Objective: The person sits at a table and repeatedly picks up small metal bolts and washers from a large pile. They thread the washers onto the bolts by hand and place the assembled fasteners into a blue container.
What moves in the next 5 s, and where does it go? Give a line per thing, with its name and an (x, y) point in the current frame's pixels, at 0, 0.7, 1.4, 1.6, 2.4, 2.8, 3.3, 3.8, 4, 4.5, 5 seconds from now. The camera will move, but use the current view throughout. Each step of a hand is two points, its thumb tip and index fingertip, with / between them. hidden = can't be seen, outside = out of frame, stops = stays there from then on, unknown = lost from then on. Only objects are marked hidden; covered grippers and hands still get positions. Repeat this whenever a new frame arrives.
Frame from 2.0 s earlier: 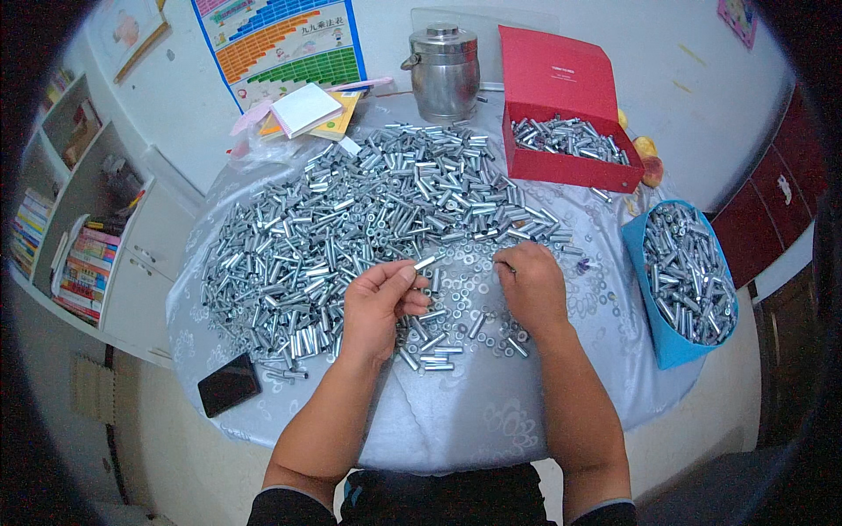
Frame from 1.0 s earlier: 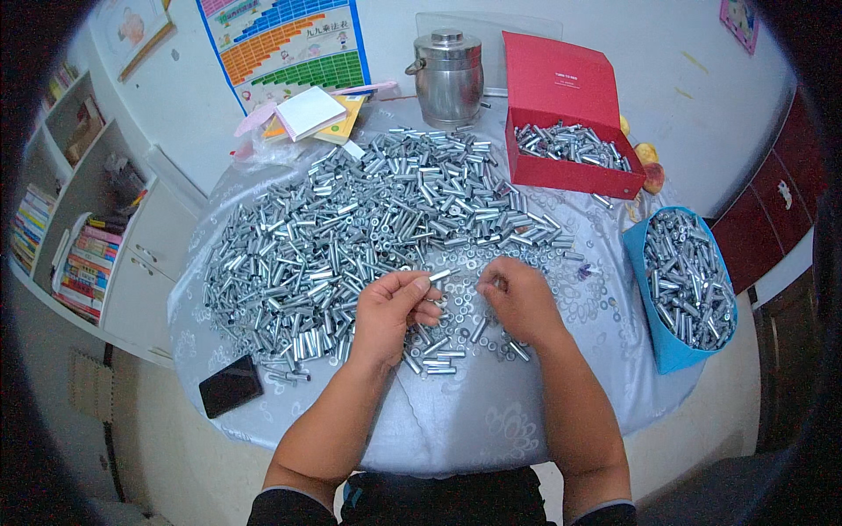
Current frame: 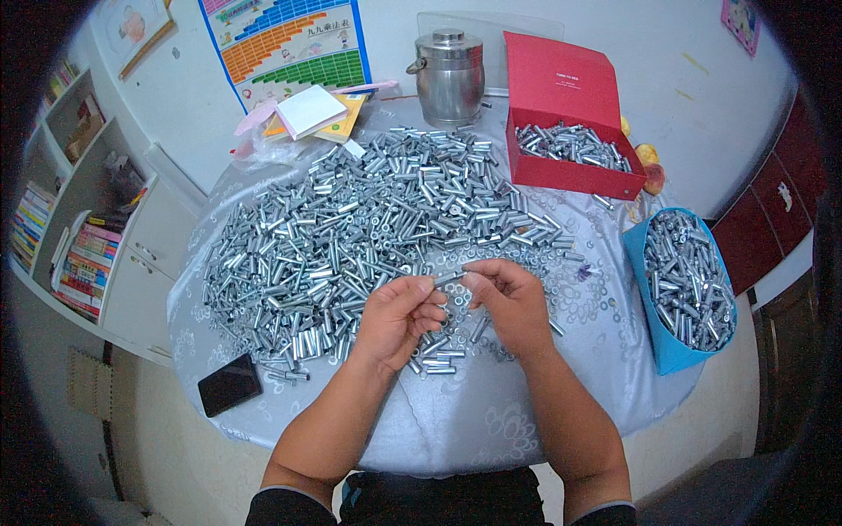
silver bolt with sleeve: (445, 280) (448, 281) (456, 291) (458, 287) (438, 273) (437, 270) (443, 277) (462, 288) (463, 288) (463, 294) (457, 290)
small spring washer: hidden hidden hidden hidden hidden (488, 275) (487, 276) (481, 277) (480, 279) (477, 285) (469, 280)
left hand: (422, 280)/(433, 286) (427, 284)/(437, 286) (435, 290)/(453, 293) (434, 288)/(452, 290) (417, 279)/(435, 283) (415, 277)/(428, 279) (421, 280)/(434, 286) (440, 291)/(451, 297) (439, 292)/(448, 299) (439, 296)/(448, 304) (434, 290)/(446, 296)
right hand: (471, 277)/(466, 273) (474, 275)/(467, 272) (474, 280)/(474, 263) (478, 276)/(471, 266) (502, 267)/(497, 266) (494, 281)/(493, 276) (492, 275)/(496, 271) (487, 271)/(482, 274) (486, 273)/(480, 276) (487, 271)/(480, 279) (471, 285)/(469, 278)

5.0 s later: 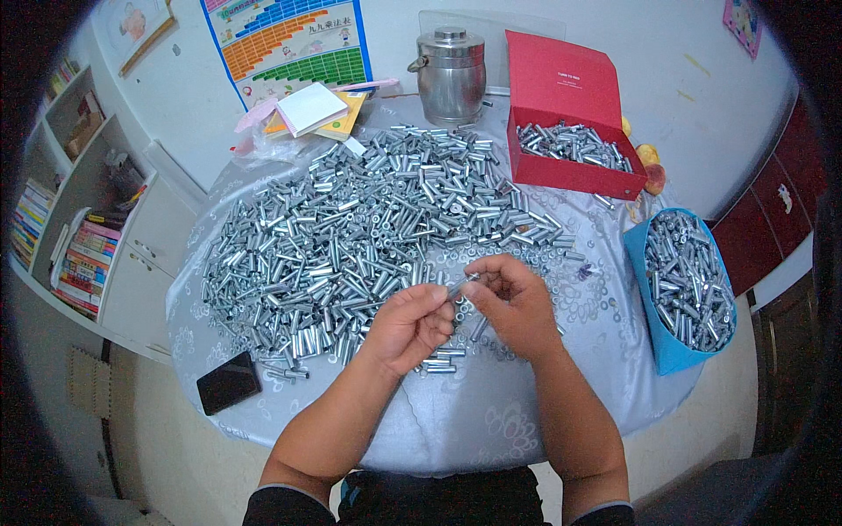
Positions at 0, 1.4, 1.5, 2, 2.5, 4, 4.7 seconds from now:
small hex nut: hidden (480, 300) (481, 298) (486, 271) (481, 281) stops
right hand: (472, 284)/(470, 276) (486, 308)/(489, 298) (482, 309)/(488, 298) (490, 281)/(489, 268) (485, 291)/(481, 275) (480, 283)/(485, 295) (480, 282)/(484, 299)

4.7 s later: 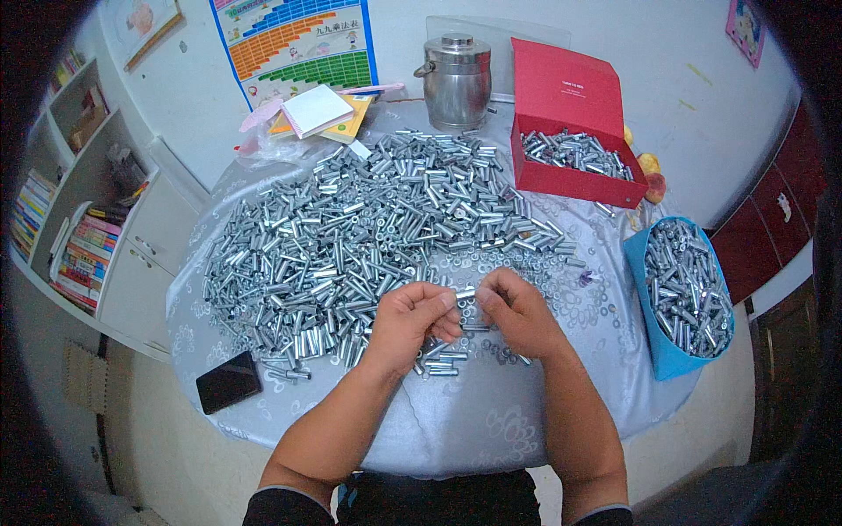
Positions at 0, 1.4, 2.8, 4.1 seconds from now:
silver bolt with sleeve: (464, 295) (466, 293) (673, 322) hidden
small hex nut: (480, 292) (483, 292) (679, 336) hidden
right hand: (483, 287)/(486, 304) (485, 284)/(486, 295) (674, 343)/(682, 338) (474, 316)/(478, 304)

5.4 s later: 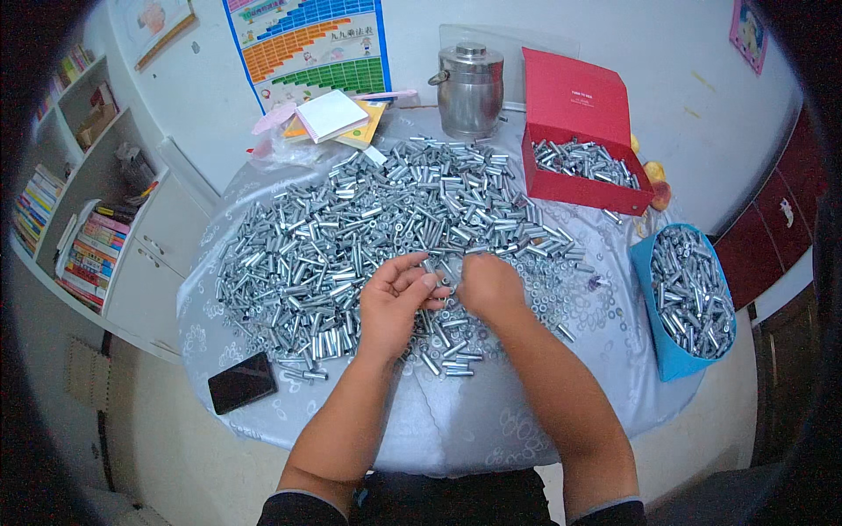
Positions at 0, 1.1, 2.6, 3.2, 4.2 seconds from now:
silver metal sleeve: (429, 270) (438, 277) (452, 290) (445, 284) (449, 280)
silver threaded bolt: hidden (501, 267) (468, 302) (448, 287) (449, 281)
left hand: (429, 277)/(425, 257) (433, 277)/(435, 262) (433, 278)/(443, 274) (434, 275)/(449, 272) (448, 287)/(452, 276)
right hand: (462, 285)/(472, 275) (501, 285)/(495, 258) (471, 313)/(476, 303) (493, 289)/(501, 277) (475, 271)/(479, 266)

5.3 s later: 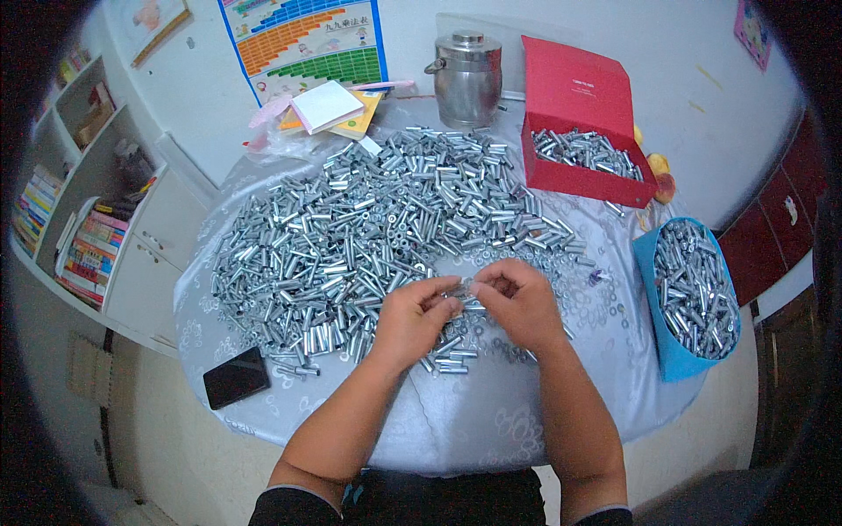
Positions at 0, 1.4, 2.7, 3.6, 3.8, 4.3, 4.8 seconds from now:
silver metal sleeve: (455, 289) (470, 285) (470, 286) (463, 278) (463, 278) (468, 283) (472, 287)
silver threaded bolt: (458, 288) (476, 284) (474, 284) (468, 275) (468, 275) (473, 282) (476, 286)
small hex nut: hidden hidden hidden (488, 298) (489, 300) (500, 272) (491, 283)
left hand: (453, 301)/(454, 284) (452, 289)/(458, 284) (448, 285)/(458, 283) (442, 279)/(451, 277) (441, 279)/(450, 278) (448, 284)/(456, 284) (450, 286)/(458, 286)
right hand: (477, 288)/(481, 283) (500, 279)/(498, 281) (493, 284)/(492, 275) (497, 304)/(492, 294) (495, 306)/(495, 298) (500, 282)/(502, 271) (494, 285)/(492, 284)

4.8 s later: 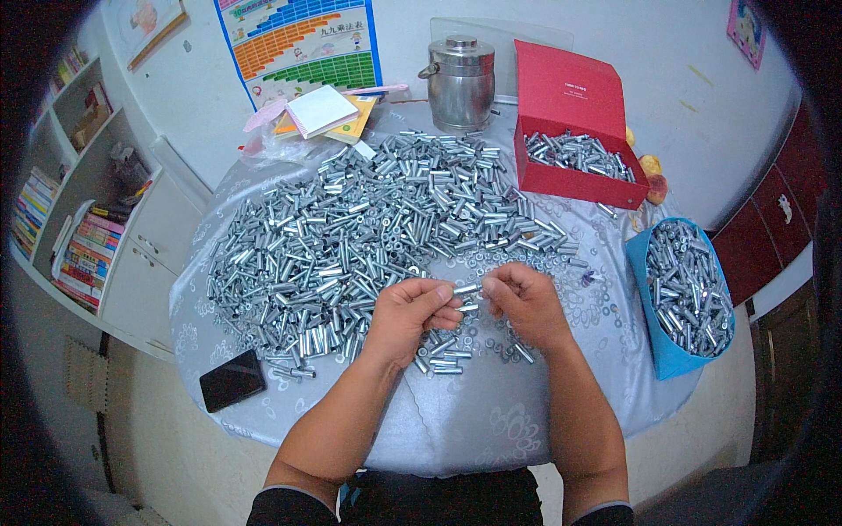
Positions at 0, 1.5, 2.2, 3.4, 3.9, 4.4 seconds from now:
silver metal sleeve: (466, 289) (466, 292) (465, 292) (493, 296) (575, 322) (649, 338)
silver threaded bolt: (470, 288) (469, 291) (469, 292) (496, 297) (579, 323) (651, 340)
small hex nut: (484, 285) (484, 288) (482, 289) (510, 293) (593, 327) (660, 348)
left hand: (444, 288)/(452, 288) (447, 289)/(454, 290) (446, 288)/(451, 290) (475, 303)/(480, 293) (559, 323)/(564, 315) (639, 336)/(643, 326)
right hand: (487, 287)/(485, 287) (489, 281)/(487, 294) (485, 286)/(487, 295) (513, 288)/(508, 295) (593, 334)/(591, 322) (653, 356)/(656, 344)

